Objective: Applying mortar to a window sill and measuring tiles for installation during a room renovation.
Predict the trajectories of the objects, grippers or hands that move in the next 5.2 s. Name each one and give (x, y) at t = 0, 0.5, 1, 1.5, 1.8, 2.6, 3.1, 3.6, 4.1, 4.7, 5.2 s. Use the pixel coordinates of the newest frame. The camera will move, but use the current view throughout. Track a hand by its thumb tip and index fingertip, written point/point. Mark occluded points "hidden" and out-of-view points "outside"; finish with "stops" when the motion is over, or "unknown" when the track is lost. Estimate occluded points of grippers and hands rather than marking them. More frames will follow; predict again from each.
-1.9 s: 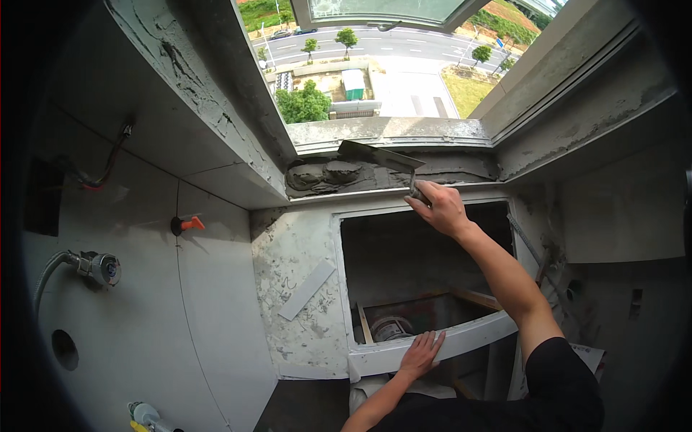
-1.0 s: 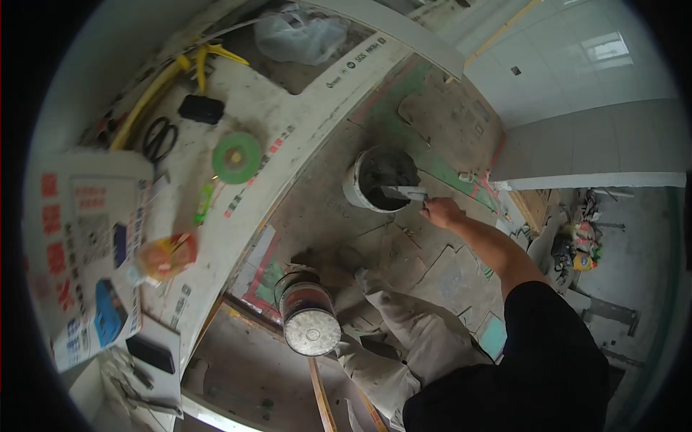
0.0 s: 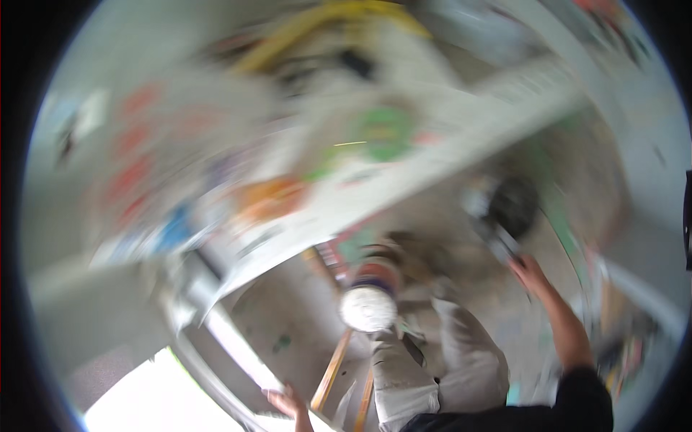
steel trowel with wooden handle: (502, 244) (296, 356) (159, 392) (164, 369) (198, 375) (542, 222) (522, 241) (496, 267) (202, 371) (175, 367) (290, 358)
left hand: (286, 381)/(265, 383) (302, 377)/(274, 374) (303, 377)/(275, 372) (304, 378)/(278, 372) (305, 376)/(279, 370) (283, 371)/(262, 368) (289, 374)/(261, 377) (305, 372)/(273, 374) (303, 372)/(272, 371) (306, 372)/(276, 368) (303, 372)/(273, 374)
right hand: (508, 261)/(515, 274) (311, 370)/(325, 369) (163, 393)/(155, 389) (167, 367)/(161, 362) (211, 395)/(215, 384) (551, 247)/(554, 244) (523, 252)/(529, 256) (495, 284)/(501, 293) (214, 383)/(213, 373) (182, 366)/(175, 361) (306, 378)/(318, 367)

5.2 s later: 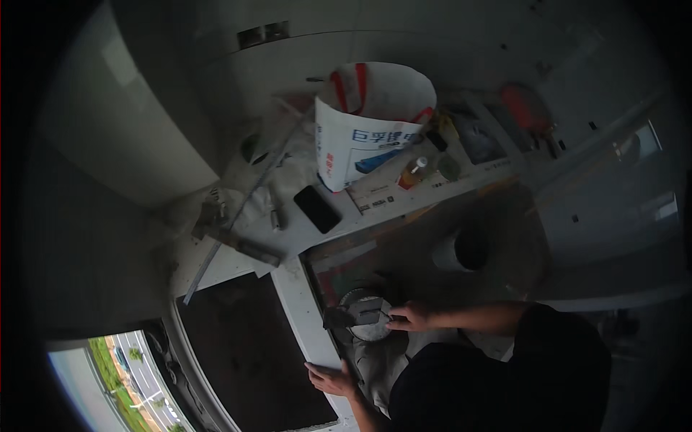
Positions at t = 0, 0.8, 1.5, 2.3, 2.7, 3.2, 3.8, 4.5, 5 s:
steel trowel with wooden handle: (365, 313) (477, 264) (473, 263) (166, 402) (168, 389) (358, 307) (484, 254) (478, 261) (444, 272)
left hand: (339, 358)/(304, 365) (312, 359)/(273, 363) (331, 369)/(303, 371) (352, 349)/(313, 354) (352, 349)/(313, 353) (344, 357)/(309, 361) (312, 358)/(281, 353) (312, 366)/(273, 370) (343, 359)/(309, 366)
right hand: (387, 324)/(393, 316) (475, 268)/(478, 274) (478, 272)/(480, 280) (199, 407)/(185, 396) (186, 382)/(177, 376) (381, 326)/(383, 316) (484, 266)/(488, 267) (479, 267)/(478, 274) (453, 279)/(453, 283)

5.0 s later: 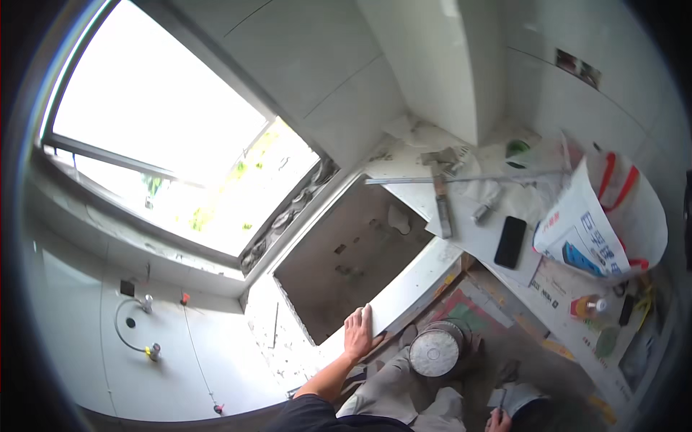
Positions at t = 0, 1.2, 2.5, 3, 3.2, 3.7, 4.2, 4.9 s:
steel trowel with wooden handle: (502, 397) (291, 207) outside (509, 427) (508, 430) (517, 417) (415, 308) (252, 245)
left hand: (383, 336)/(365, 307) (399, 340)/(383, 307) (377, 320)/(358, 288) (364, 312)/(353, 287) (370, 322)/(353, 289) (367, 326)/(356, 301) (388, 339)/(374, 308) (396, 336)/(385, 307)
right hand: (495, 409)/(491, 411) (300, 222)/(307, 214) outside (503, 430)/outside outside (511, 429)/outside (423, 325)/(427, 334) (262, 253)/(266, 245)

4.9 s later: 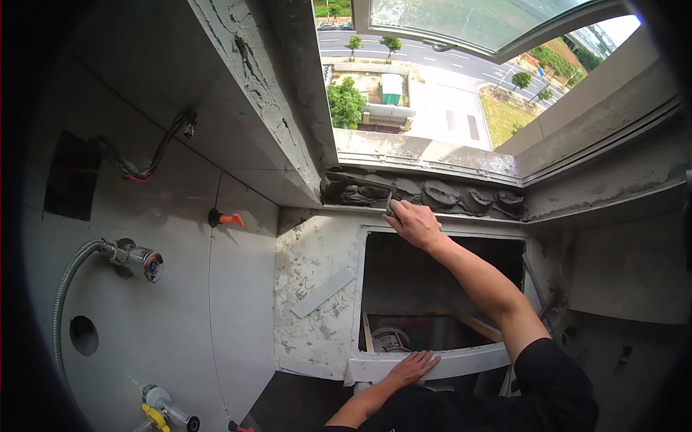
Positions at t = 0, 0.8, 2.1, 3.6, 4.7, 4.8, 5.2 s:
steel trowel with wooden handle: (376, 186) (383, 184) (482, 366) outside (532, 208) (535, 206) (529, 209)
left hand: (424, 375)/(439, 354) (421, 382)/(440, 357) (416, 379)/(436, 355) (410, 355)/(422, 330) (424, 381)/(435, 352) stops
right hand: (387, 216)/(399, 209) (401, 203)/(418, 200) (491, 382)/(479, 389) outside (527, 240)/(535, 241) (536, 237)/(544, 237) (535, 235)/(537, 235)

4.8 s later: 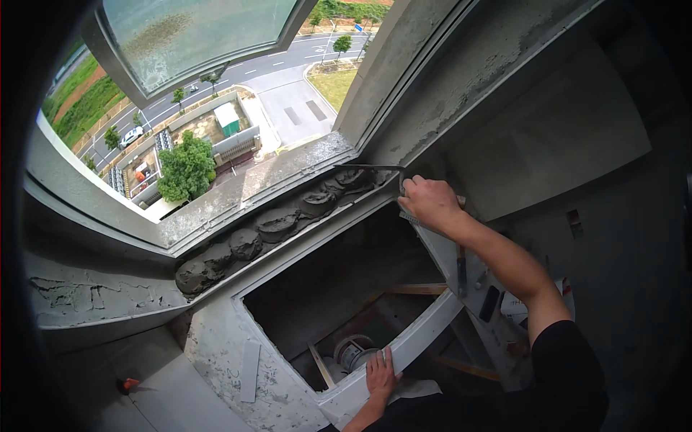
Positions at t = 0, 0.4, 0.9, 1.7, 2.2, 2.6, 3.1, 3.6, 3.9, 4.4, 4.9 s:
steel trowel with wooden handle: (383, 168) (381, 173) (385, 183) (464, 380) (418, 420) (409, 409) (465, 342) (383, 245) (385, 235) (377, 215) (380, 199)
left hand: (402, 372)/(388, 346) (403, 374)/(389, 348) (404, 373)/(390, 347) (384, 363)/(377, 339) (360, 348)/(359, 323) (360, 350)/(353, 328) (391, 369)/(382, 343) (402, 370)/(389, 343) stops
right hand: (403, 197)/(412, 191) (403, 193)/(405, 191) (406, 212)/(415, 203) (448, 393)/(448, 393) (409, 415)/(408, 416) (403, 417)/(403, 416) (464, 360)/(459, 359) (391, 246)/(389, 259) (395, 238)/(395, 251) (398, 240)/(402, 231) (382, 216)/(391, 230)

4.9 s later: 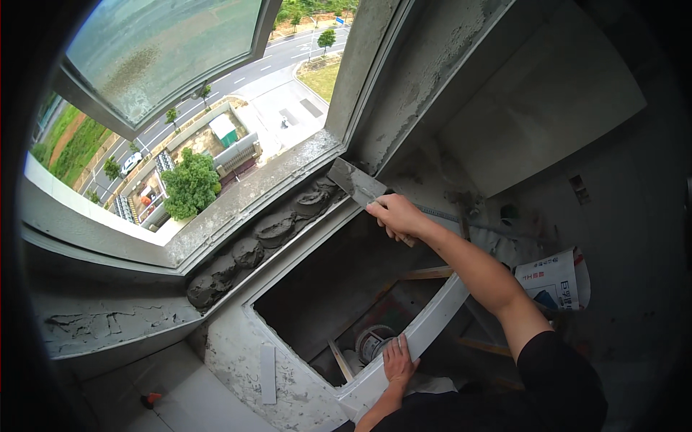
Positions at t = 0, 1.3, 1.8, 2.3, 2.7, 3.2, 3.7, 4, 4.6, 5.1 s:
steel trowel with wooden handle: (367, 191) (355, 189) (368, 196) (342, 205) (300, 246) (260, 285) (224, 287) (273, 244) (358, 176) (384, 159)
right hand: (371, 208)/(383, 221) (366, 215)/(378, 213) (381, 199)/(383, 211) (363, 197)/(352, 213) (320, 238)/(311, 257) (278, 291)/(288, 299) (250, 305)/(256, 298) (300, 263)/(307, 254) (389, 193)/(392, 187) (413, 188)/(416, 179)

